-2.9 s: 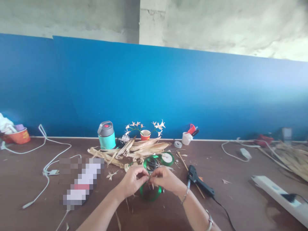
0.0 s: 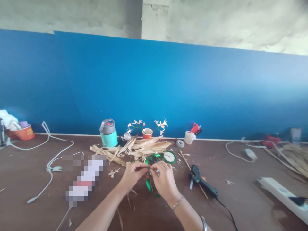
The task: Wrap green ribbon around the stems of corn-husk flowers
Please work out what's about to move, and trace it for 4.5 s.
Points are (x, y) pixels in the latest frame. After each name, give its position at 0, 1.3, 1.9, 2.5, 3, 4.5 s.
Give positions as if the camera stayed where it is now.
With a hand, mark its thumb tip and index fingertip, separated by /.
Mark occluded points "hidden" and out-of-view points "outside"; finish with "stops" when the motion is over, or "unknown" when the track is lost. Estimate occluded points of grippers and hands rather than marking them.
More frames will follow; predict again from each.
left hand: (150, 170)/(150, 168) (149, 171)/(146, 175) (150, 171)/(150, 172) (151, 174)/(149, 177) (151, 168)/(147, 173) (144, 168)/(143, 169)
right hand: (153, 170)/(151, 172) (153, 176)/(150, 173) (152, 172)/(151, 174) (150, 178)/(150, 182) (153, 174)/(151, 173) (153, 171)/(152, 175)

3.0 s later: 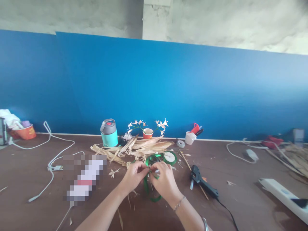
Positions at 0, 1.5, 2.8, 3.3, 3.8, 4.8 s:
left hand: (151, 168)/(148, 173) (144, 168)/(143, 169) (149, 175)/(148, 174) (148, 173)/(144, 176) (148, 171)/(146, 172) (150, 168)/(145, 173)
right hand: (154, 174)/(151, 173) (154, 171)/(153, 175) (151, 177)/(152, 181) (150, 174)/(151, 176) (150, 172)/(150, 177) (153, 168)/(151, 171)

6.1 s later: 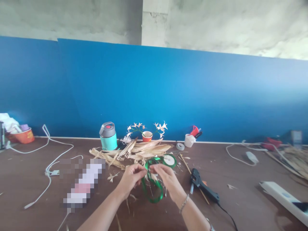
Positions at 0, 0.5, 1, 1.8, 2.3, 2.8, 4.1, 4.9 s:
green satin ribbon: (146, 189) (147, 188) (146, 190) (150, 194) (145, 198) (142, 191) (140, 199) (140, 199)
corn-husk flower on thin stem: (150, 174) (154, 170) (156, 168) (156, 169) (155, 170) (156, 170) (155, 172) (155, 173)
left hand: (148, 171)/(145, 173) (149, 171)/(149, 174) (152, 174)/(151, 173) (152, 179)/(150, 184) (157, 181)/(152, 184) (154, 179)/(152, 182) (153, 184)/(154, 186) (155, 185)/(150, 187)
right hand: (155, 167)/(152, 170) (149, 171)/(149, 172) (152, 171)/(151, 172) (154, 173)/(154, 174) (151, 174)/(154, 180) (153, 175)/(153, 177) (155, 178)/(155, 180) (156, 180)/(155, 181)

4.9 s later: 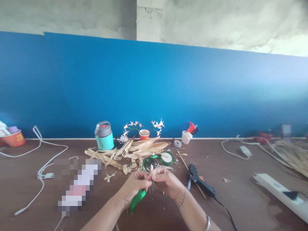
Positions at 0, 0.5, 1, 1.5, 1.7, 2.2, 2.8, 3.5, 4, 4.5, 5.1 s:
green satin ribbon: (138, 198) (139, 196) (139, 196) (138, 193) (140, 197) (139, 196) (139, 197) (138, 204) (138, 202) (137, 197) (137, 197)
corn-husk flower on thin stem: (152, 171) (151, 169) (151, 169) (148, 166) (151, 168) (152, 167) (152, 167) (153, 169) (152, 169) (150, 168) (149, 169)
left hand: (153, 183)/(148, 185) (151, 178)/(147, 186) (151, 179)/(146, 186) (149, 173)/(144, 180) (151, 175)/(146, 181) (152, 175)/(147, 180) (152, 176)/(147, 182) (151, 180)/(148, 181) (150, 176)/(146, 182) stops
right hand: (153, 178)/(153, 179) (149, 175)/(150, 177) (150, 174)/(152, 178) (151, 172)/(150, 172) (149, 172)/(152, 173) (152, 171)/(153, 173) (152, 170)/(154, 174) (153, 173)/(151, 177) (152, 172)/(152, 176) (149, 171)/(152, 176) (147, 170)/(152, 175)

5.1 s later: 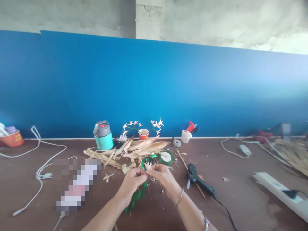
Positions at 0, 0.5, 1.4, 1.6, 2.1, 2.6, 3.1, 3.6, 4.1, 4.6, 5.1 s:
green satin ribbon: (136, 197) (136, 198) (135, 197) (135, 197) (135, 199) (134, 198) (134, 198) (134, 199) (133, 201) (141, 181) (136, 196)
right hand: (146, 170)/(151, 175) (150, 173)/(149, 175) (148, 172)/(150, 177) (147, 172)/(150, 177) (149, 176)/(150, 178) (149, 176)/(152, 177) (148, 172)/(153, 177) stops

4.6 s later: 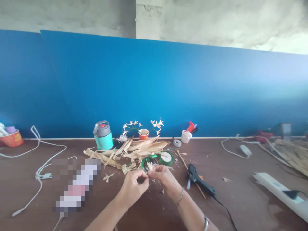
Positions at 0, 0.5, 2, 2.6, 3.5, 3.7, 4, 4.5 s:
green satin ribbon: (141, 182) (136, 196) (133, 201) (132, 202) (132, 202) (133, 200) stops
left hand: (148, 179)/(148, 184) (149, 178)/(145, 183) (147, 179)/(145, 182) (148, 180)/(146, 184) (150, 181)/(145, 184) (148, 178)/(144, 181) stops

